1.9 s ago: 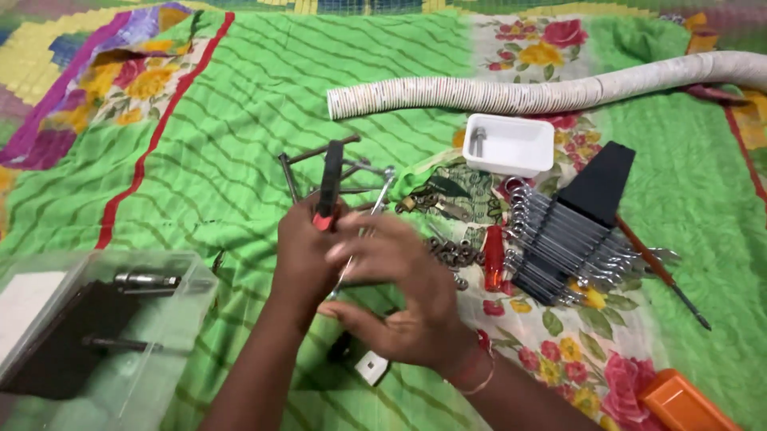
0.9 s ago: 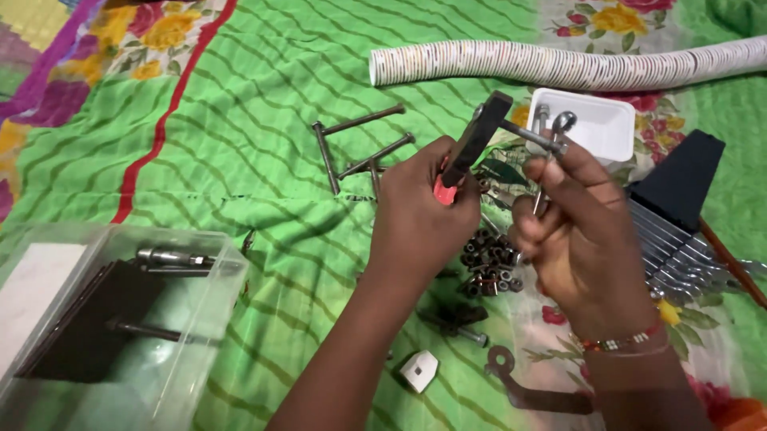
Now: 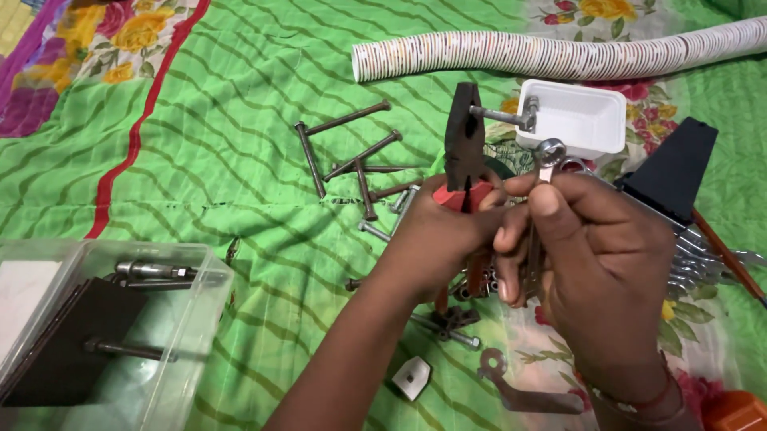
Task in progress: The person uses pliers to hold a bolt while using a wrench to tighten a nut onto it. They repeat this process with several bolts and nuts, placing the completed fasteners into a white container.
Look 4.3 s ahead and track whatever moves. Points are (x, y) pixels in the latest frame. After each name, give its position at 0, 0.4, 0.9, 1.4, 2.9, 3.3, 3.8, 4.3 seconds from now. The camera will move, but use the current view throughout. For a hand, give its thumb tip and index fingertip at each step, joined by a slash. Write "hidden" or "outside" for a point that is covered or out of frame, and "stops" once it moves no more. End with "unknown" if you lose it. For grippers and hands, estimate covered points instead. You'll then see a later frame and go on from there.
red-handled pliers: (464, 182) (468, 185) (465, 189) (457, 190) (512, 199) (501, 192) (495, 190) (492, 186)
silver combination wrench: (536, 227) (548, 228) (570, 243) (567, 228) hidden hidden hidden hidden
silver bolt with nut: (501, 116) (514, 125) (545, 147) (556, 160) (575, 160) (587, 178) (571, 172) hidden
left hand: (510, 213)/(497, 214) (515, 217)/(496, 218) (501, 200)/(481, 208) (459, 189)/(449, 174) (499, 225)/(504, 174) (484, 213)/(499, 151) (473, 212)/(499, 142) (465, 199)/(482, 94)
right hand: (545, 192)/(510, 191) (563, 192)/(525, 190) (604, 192)/(569, 230) (604, 195)/(565, 236) (633, 170)/(615, 174) (630, 171)/(612, 179) (605, 176)/(604, 171) (589, 180)/(595, 176)

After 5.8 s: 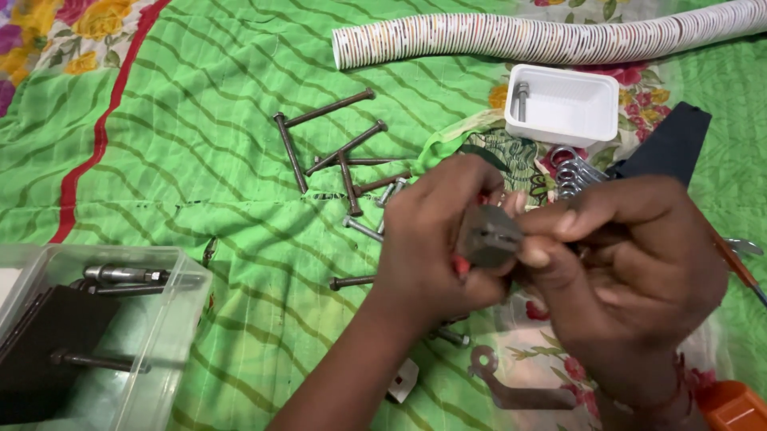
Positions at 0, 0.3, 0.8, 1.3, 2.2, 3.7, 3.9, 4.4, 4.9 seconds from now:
red-handled pliers: (477, 245) (449, 214) (458, 203) (469, 206) (476, 210) (505, 234) (512, 238) (501, 242) (457, 213)
silver combination wrench: hidden (533, 286) (561, 176) (573, 179) (580, 207) (616, 209) (621, 205) (654, 213) (575, 171)
silver bolt with nut: hidden (502, 195) (516, 154) (528, 157) (534, 179) (582, 213) (587, 223) (561, 227) (491, 179)
left hand: (515, 228)/(491, 197) (520, 213)/(497, 218) (519, 216)/(486, 225) (542, 236)/(484, 231) (528, 227)/(525, 230) (527, 246)/(539, 223) (531, 251)/(550, 236) (545, 262)/(539, 260) (500, 204)/(499, 204)
right hand: (535, 227)/(572, 214) (542, 231)/(551, 167) (539, 191)/(530, 206) (545, 179)/(550, 191) (514, 180)/(540, 163) (660, 118)/(643, 122) (688, 113)/(674, 120) outside (621, 132)/(660, 86)

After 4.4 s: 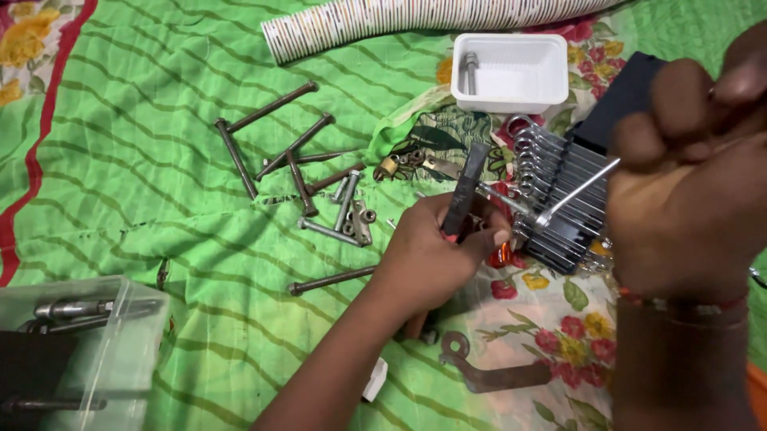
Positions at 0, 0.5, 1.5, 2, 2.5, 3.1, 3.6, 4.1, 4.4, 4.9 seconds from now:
red-handled pliers: (455, 224) (407, 200) (403, 186) (411, 196) (416, 194) (387, 179) (315, 145) (339, 156) (336, 153) (332, 151)
silver combination wrench: (599, 176) (519, 142) (503, 135) (503, 143) (506, 143) (510, 142) (466, 156) (421, 171) (432, 188) (426, 187)
silver bolt with nut: (511, 202) (435, 160) (453, 125) (456, 135) (464, 134) (437, 132) (349, 84) (385, 118) (390, 116) (383, 116)
left hand: (500, 240)/(495, 238) (448, 185)/(449, 185) (437, 193)/(436, 144) (429, 219)/(445, 173) (447, 214)/(442, 213) (432, 202)/(407, 203) (361, 156)/(343, 152) (349, 156)/(337, 155) (340, 155)/(331, 149) (336, 160)/(319, 145)
right hand: outside/(732, 135) (553, 96)/(594, 41) (466, 131)/(473, 133) (465, 135)/(475, 134) (468, 135)/(479, 135) (488, 134)/(484, 136) (631, 68)/(595, 84) (438, 164)/(431, 190) (447, 157)/(429, 189) (430, 162)/(425, 183)

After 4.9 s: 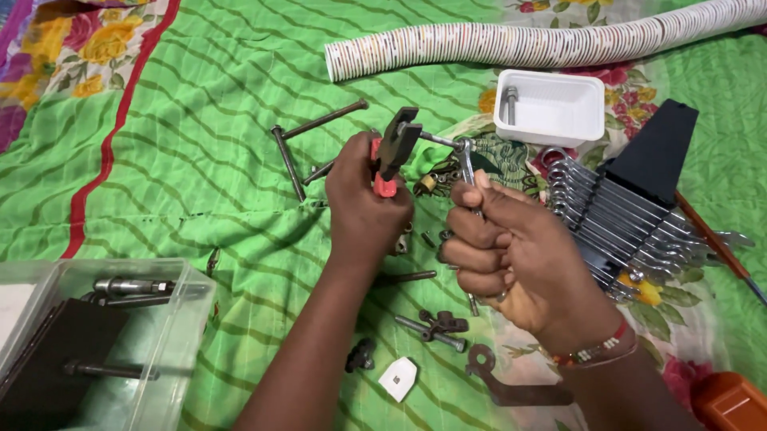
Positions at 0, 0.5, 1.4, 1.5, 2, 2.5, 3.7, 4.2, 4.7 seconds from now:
red-handled pliers: (388, 168) (404, 169) (400, 167) (402, 166) (409, 165) (422, 170) (451, 192) (457, 208) (467, 267)
silver combination wrench: (477, 206) (484, 203) (480, 154) (482, 150) (495, 149) (502, 196) (527, 156) (542, 169) (565, 182)
silver bolt with nut: (441, 140) (455, 131) (459, 130) (461, 130) (473, 126) (486, 129) (504, 139) (509, 158) (517, 173)
left hand: (390, 175)/(378, 161) (408, 174)/(399, 166) (397, 179)/(388, 162) (398, 180)/(389, 163) (404, 180)/(397, 166) (431, 187)/(422, 173) (488, 244)/(462, 233) (483, 264)/(473, 250) (492, 331)/(483, 311)
right hand: (482, 184)/(478, 202) (494, 168)/(477, 200) (481, 166)/(474, 198) (486, 164)/(477, 195) (495, 160)/(482, 187) (517, 156)/(487, 185) (523, 161)/(530, 187) (530, 171)/(551, 182) (573, 216)/(592, 216)

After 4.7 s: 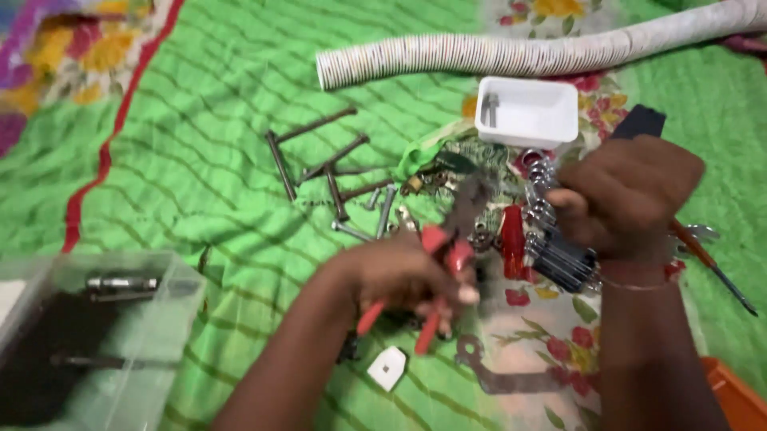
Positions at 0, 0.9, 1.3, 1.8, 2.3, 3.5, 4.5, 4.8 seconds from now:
red-handled pliers: (449, 239) (456, 208) (426, 183) (373, 151) (390, 160) (446, 187) (434, 195) (435, 225)
silver combination wrench: (541, 152) (589, 173) (498, 176) (466, 188) (517, 200) (540, 154) (536, 138) (560, 138)
silver bolt with nut: (496, 146) (510, 171) (476, 141) (415, 82) (455, 91) (540, 128) (516, 150) (496, 192)
left hand: (473, 300)/(466, 282) (472, 232)/(455, 250) (447, 196)/(433, 214) (420, 153)/(404, 173) (425, 156)/(404, 163) (446, 220)/(453, 201) (425, 250)/(420, 248) (449, 280)/(432, 272)
right hand: (548, 184)/(567, 188) (765, 116)/(692, 130) (513, 266)/(482, 227) (500, 193)/(475, 126) (529, 152)/(467, 166) (506, 182)/(521, 122) (550, 137)/(536, 130) (556, 129)/(545, 132)

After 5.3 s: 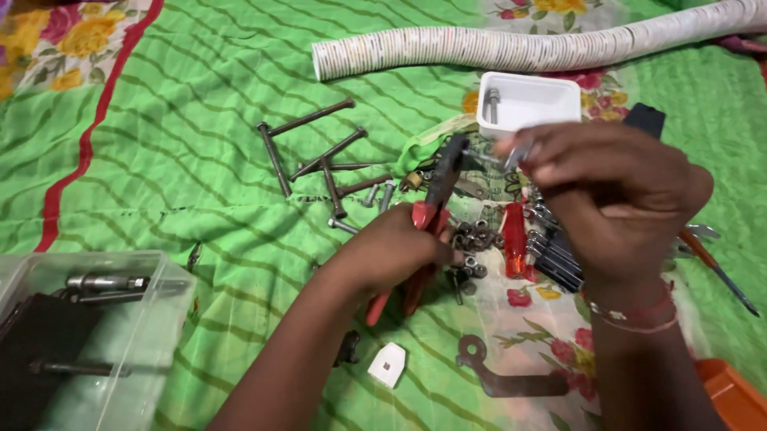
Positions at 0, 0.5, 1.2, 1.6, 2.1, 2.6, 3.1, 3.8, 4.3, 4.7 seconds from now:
red-handled pliers: (431, 206) (417, 183) (424, 192) (420, 188) (422, 193) (437, 206) (449, 229) (478, 262) (477, 262) (455, 247)
silver combination wrench: (515, 156) (469, 50) (497, 146) (504, 154) (508, 143) (485, 192) (622, 162) (637, 208) (637, 200) (611, 134)
silver bolt with nut: (482, 157) (466, 126) (475, 140) (469, 141) (469, 144) (487, 156) (507, 177) (528, 218) (522, 204) (497, 193)
left hand: (456, 259)/(434, 252) (450, 232)/(433, 223) (455, 243)/(441, 239) (447, 241)/(432, 234) (448, 245)/(435, 234) (451, 274)/(448, 254) (449, 312)/(448, 286) (450, 360)/(439, 339) (442, 362)/(435, 343) (456, 298)/(494, 299)
right hand: (539, 159)/(535, 174) (521, 140)/(520, 128) (496, 152)/(507, 136) (492, 151)/(497, 140) (514, 143)/(517, 137) (478, 201)/(475, 198) (586, 187)/(564, 186) (544, 221)/(530, 200) (538, 209)/(525, 185) (654, 134)/(610, 151)

